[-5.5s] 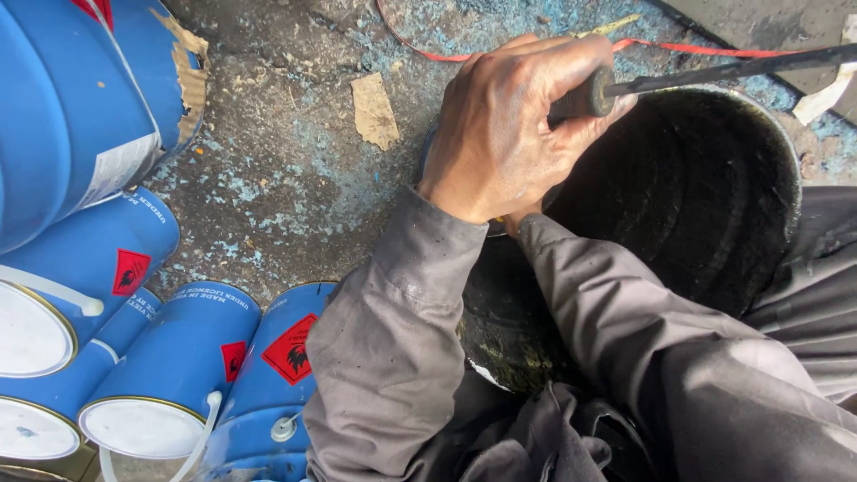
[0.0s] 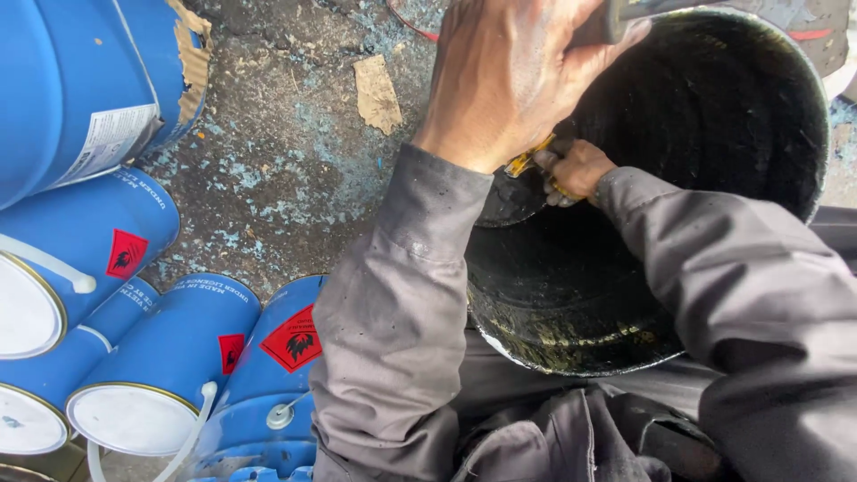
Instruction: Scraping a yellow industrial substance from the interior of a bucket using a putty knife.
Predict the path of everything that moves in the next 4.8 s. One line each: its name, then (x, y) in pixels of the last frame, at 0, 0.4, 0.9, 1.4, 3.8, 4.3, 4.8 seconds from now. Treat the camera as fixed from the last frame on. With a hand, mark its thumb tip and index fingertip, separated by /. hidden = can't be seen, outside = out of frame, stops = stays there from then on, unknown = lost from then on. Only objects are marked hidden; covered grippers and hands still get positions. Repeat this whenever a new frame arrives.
yellow-handled putty knife: (528, 157) (552, 163) (558, 143) (568, 111) (513, 162) (514, 154) (514, 145)
metal rod tool with dark handle: (656, 7) outside outside (612, 9) hidden hidden hidden
black-stained metal bucket: (640, 191) (635, 183) (649, 187) (636, 192) (639, 177) (643, 176) (647, 174)
left hand: (638, 29)/outside (638, 29)/outside (645, 26)/outside (636, 26)/outside (599, 20)/(574, 27) unknown
right hand: (535, 154)/(542, 161) (548, 151)/(554, 143) (531, 148)/(538, 153) (573, 155)/(559, 117) (540, 187)/(543, 180) (567, 130)/(555, 104) (555, 175)/(530, 148)

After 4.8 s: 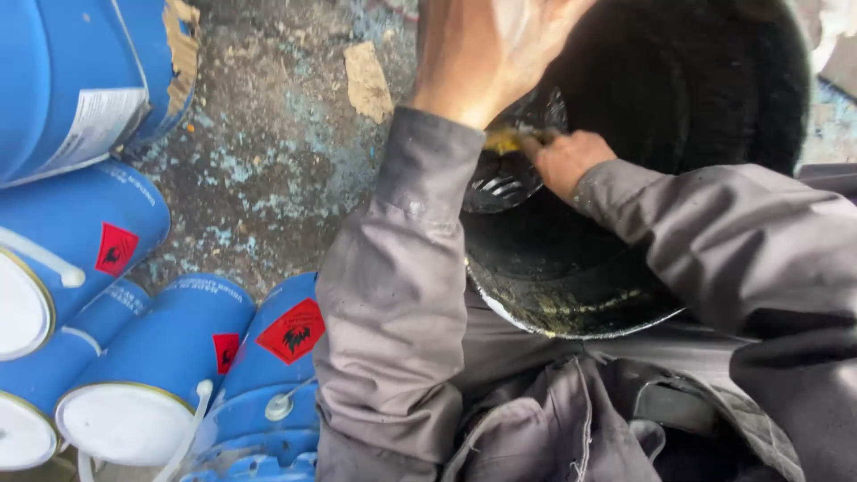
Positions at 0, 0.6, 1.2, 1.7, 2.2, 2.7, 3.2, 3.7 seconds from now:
yellow-handled putty knife: (503, 141) (520, 148) (559, 99) (530, 131) (553, 103) (557, 105) (560, 107) (552, 112)
black-stained metal bucket: (629, 158) (637, 133) (660, 96) (643, 133) (638, 121) (632, 110) (630, 123) (624, 126)
left hand: outside/(548, 8) outside outside outside unknown
right hand: (544, 169)/(519, 144) (484, 87)/(489, 71) (503, 51)/(501, 36) (502, 131)/(499, 109) (473, 79)/(465, 77) (464, 85)/(457, 79) (458, 166)/(452, 153) (463, 192)/(454, 176)

